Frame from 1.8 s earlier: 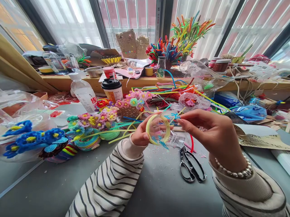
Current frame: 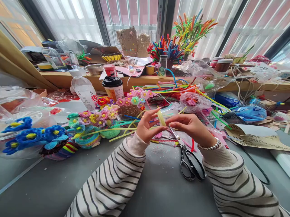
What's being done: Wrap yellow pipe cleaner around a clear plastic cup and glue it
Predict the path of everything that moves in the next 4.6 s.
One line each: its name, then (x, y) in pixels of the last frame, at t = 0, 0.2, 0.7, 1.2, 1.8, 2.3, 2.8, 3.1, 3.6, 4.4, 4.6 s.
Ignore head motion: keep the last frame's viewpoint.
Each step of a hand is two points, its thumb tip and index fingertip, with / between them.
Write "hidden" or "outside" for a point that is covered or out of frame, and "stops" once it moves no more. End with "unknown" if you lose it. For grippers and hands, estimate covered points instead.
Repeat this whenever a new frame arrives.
clear plastic cup with yellow pipe cleaner ring: (167, 116) (165, 114) (153, 109) (139, 103) (131, 101) (136, 104) (138, 105) (140, 106) (138, 105) (143, 105) (146, 109)
teal green pipe cleaner: hidden hidden hidden hidden hidden hidden hidden hidden (168, 94) (151, 122) (143, 126)
left hand: (166, 129)/(160, 110) (164, 124)/(158, 111) (149, 113)/(144, 107) (133, 108)/(131, 101) (117, 105)/(126, 101) (123, 104)/(129, 103) (125, 105)/(133, 102) (129, 105)/(135, 103) (128, 105)/(135, 103) (141, 110)/(142, 106) (147, 114)/(147, 107)
right hand: (169, 126)/(165, 126) (167, 129)/(165, 125) (173, 118)/(172, 111) (157, 123)/(156, 121) (150, 115)/(149, 111) (154, 100)/(154, 100) (157, 106)/(157, 106) (166, 105)/(163, 103) (176, 89)/(175, 90) (164, 85)/(165, 83) (157, 95)/(160, 91)

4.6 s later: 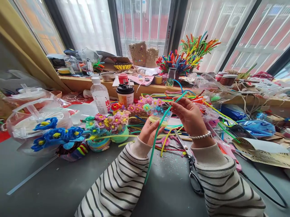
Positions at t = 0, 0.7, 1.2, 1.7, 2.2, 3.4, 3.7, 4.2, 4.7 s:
clear plastic cup with yellow pipe cleaner ring: (159, 116) (162, 118) (161, 118) (162, 119) (166, 119) (150, 119) (148, 121) (163, 118) (164, 119)
teal green pipe cleaner: (157, 133) (161, 136) (161, 136) (161, 137) (161, 135) (188, 126) (186, 128) (160, 135) (161, 135)
left hand: (160, 121)/(159, 114) (167, 128)/(161, 117) (167, 128)/(161, 117) (167, 128)/(161, 117) (163, 125)/(166, 119) (146, 118)/(167, 119) (146, 117)/(167, 120) (160, 123)/(161, 117) (164, 124)/(164, 119)
right hand: (172, 104)/(174, 101) (172, 107)/(173, 104) (171, 109)/(173, 104) (171, 109)/(173, 105) (173, 109)/(175, 103) (208, 96)/(200, 91) (203, 97)/(200, 92) (178, 106)/(180, 102) (174, 108)/(176, 103)

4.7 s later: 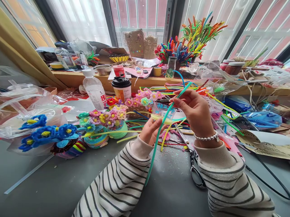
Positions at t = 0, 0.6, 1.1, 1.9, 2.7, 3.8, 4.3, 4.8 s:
teal green pipe cleaner: (159, 130) (163, 134) (164, 138) (163, 139) (163, 142) (162, 144) (159, 140) (159, 139)
left hand: (163, 119)/(163, 114) (169, 125)/(163, 114) (169, 125)/(162, 112) (167, 124)/(162, 112) (168, 124)/(162, 113) (166, 125)/(167, 114) (162, 120)/(162, 110) (158, 117)/(156, 109)
right hand: (174, 101)/(176, 95) (171, 102)/(174, 96) (168, 104)/(173, 99) (171, 108)/(166, 103) (166, 112)/(166, 111) (167, 111)/(168, 110) (171, 107)/(173, 107) (171, 107)/(168, 105)

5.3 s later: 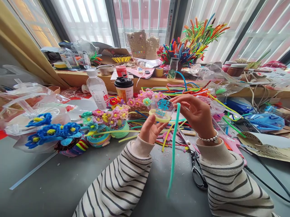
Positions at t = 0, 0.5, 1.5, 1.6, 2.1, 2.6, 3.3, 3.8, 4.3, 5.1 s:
clear plastic cup with yellow pipe cleaner ring: (162, 110) (160, 112) (164, 113) (165, 113) (164, 113) (167, 115) (173, 116) (171, 117) (170, 118) (169, 116)
teal green pipe cleaner: (174, 139) (214, 143) (212, 143) (213, 144) (220, 136) (149, 147) (166, 99) (164, 101) (167, 103) (165, 99)
left hand: (154, 113)/(159, 109) (166, 124)/(146, 109) (168, 125)/(160, 113) (170, 127)/(157, 111) (168, 127)/(154, 109) (162, 121)/(161, 119) (172, 129)/(158, 109) (174, 130)/(162, 109) (175, 131)/(162, 110) (171, 129)/(160, 107)
right hand: (177, 107)/(175, 103) (182, 99)/(180, 97) (176, 104)/(173, 101) (176, 104)/(173, 100) (175, 105)/(171, 107) (174, 108)/(169, 112) (177, 103)/(176, 109) (172, 108)/(170, 114) (169, 113)/(168, 116) (171, 116)/(170, 117)

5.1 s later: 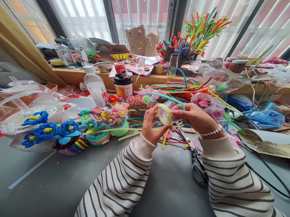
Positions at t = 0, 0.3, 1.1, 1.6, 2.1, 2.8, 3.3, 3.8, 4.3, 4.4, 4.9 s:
clear plastic cup with yellow pipe cleaner ring: (169, 113) (168, 113) (169, 112) (171, 111) (165, 107) (159, 110) (159, 114) (160, 113) (162, 114) (162, 114) (162, 110)
teal green pipe cleaner: (165, 96) (162, 98) (161, 106) (163, 97) (168, 92) (163, 95) (161, 98) (161, 98) (161, 98) (160, 98) (163, 96)
left hand: (171, 127)/(159, 105) (171, 126)/(159, 105) (168, 121)/(160, 110) (167, 119)/(160, 112) (157, 113)/(160, 107) (147, 112)/(167, 116) (155, 117)/(171, 126) (155, 116)/(172, 122) (160, 119)/(172, 124) (158, 118)/(173, 123) (148, 109)/(164, 107)
right hand: (171, 114)/(170, 115) (171, 116)/(169, 116) (170, 119)/(168, 120) (174, 103)/(168, 110) (180, 98)/(172, 105) (173, 103)/(166, 106) (167, 108)/(164, 118) (167, 107)/(166, 117) (168, 107)/(168, 118) (168, 107)/(168, 118) (174, 105)/(170, 114)

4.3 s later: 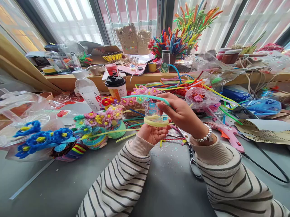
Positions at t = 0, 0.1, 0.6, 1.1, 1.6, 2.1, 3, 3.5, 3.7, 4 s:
clear plastic cup with yellow pipe cleaner ring: (155, 113) (155, 113) (155, 109) (153, 107) (156, 112) (154, 109) (153, 108) (153, 108) (151, 108) (151, 110)
teal green pipe cleaner: (150, 97) (150, 97) (153, 95) (154, 93) (148, 100) (150, 98) (171, 71) (184, 88) (184, 87) (176, 86)
left hand: (155, 118)/(167, 122) (154, 117)/(167, 121) (141, 110)/(158, 106) (158, 118)/(147, 103) (150, 111)/(156, 108) (159, 117)/(155, 108) (154, 115)/(152, 111) (153, 115)/(152, 106) (158, 117)/(145, 107) (161, 120)/(145, 107)
right hand: (158, 105)/(160, 116) (158, 106)/(160, 116) (164, 103)/(163, 112) (165, 101)/(160, 107) (159, 109)/(163, 115) (159, 108)/(163, 114) (167, 96)/(170, 107) (167, 102)/(165, 103) (165, 103)/(163, 104) (162, 106)/(161, 109)

